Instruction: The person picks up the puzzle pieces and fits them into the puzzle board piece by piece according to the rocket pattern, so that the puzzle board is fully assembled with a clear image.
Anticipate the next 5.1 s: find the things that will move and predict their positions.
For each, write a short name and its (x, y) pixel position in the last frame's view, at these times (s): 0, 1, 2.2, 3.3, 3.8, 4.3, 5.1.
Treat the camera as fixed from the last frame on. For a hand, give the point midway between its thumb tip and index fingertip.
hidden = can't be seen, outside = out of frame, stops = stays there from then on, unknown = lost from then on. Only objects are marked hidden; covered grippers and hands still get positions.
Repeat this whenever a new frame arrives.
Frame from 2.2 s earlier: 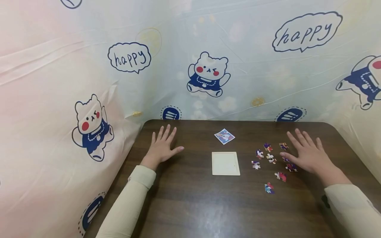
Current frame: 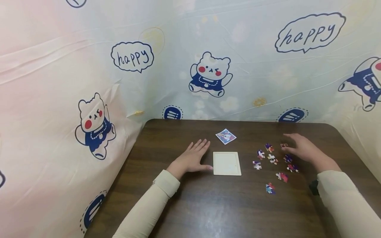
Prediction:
purple and orange puzzle piece: (284, 146) (284, 146) (276, 149) (276, 148) (272, 145) (257, 145) (250, 146)
right hand: (278, 142) (279, 147) (272, 149) (273, 149) (267, 147) (253, 146) (246, 147)

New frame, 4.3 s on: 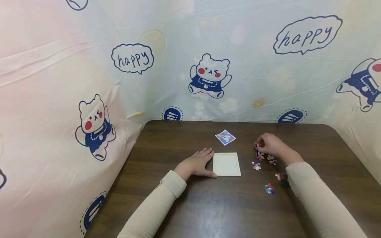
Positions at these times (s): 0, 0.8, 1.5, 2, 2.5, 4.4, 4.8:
right hand: (253, 147) (245, 148) (231, 143) (227, 143) stops

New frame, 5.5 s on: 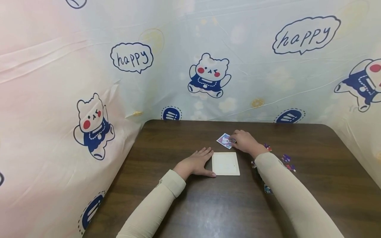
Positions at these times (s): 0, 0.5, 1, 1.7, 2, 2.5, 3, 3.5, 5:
right hand: (225, 142) (224, 142) (223, 142) (226, 136) (234, 130) (241, 137) (243, 145) (243, 147) (240, 149)

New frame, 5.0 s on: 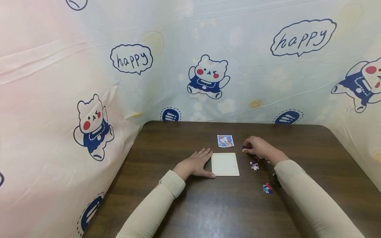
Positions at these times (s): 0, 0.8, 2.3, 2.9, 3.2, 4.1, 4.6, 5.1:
purple and orange puzzle piece: (245, 149) (244, 149) (243, 151) (241, 154) (239, 158) (233, 168) stops
right hand: (239, 150) (240, 150) (238, 152) (235, 156) (232, 160) (225, 170) stops

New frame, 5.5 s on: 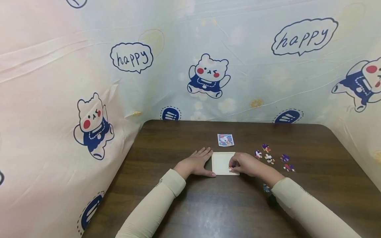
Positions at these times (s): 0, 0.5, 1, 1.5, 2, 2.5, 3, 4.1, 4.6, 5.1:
right hand: (226, 170) (226, 170) (226, 170) (226, 170) (227, 169) (235, 165) (252, 159) (263, 183) (262, 188) (256, 183)

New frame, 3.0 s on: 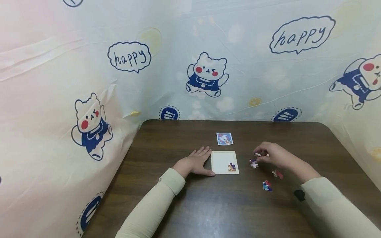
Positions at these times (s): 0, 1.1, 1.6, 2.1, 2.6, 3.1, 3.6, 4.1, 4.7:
blue and red puzzle piece: (267, 186) (267, 186) (267, 186) (261, 184) (255, 179) (247, 171) (233, 166) (222, 167) (218, 168)
right hand: (251, 157) (263, 182) (262, 186) (255, 181) (249, 174) (241, 166) (228, 162) (216, 162) (212, 164)

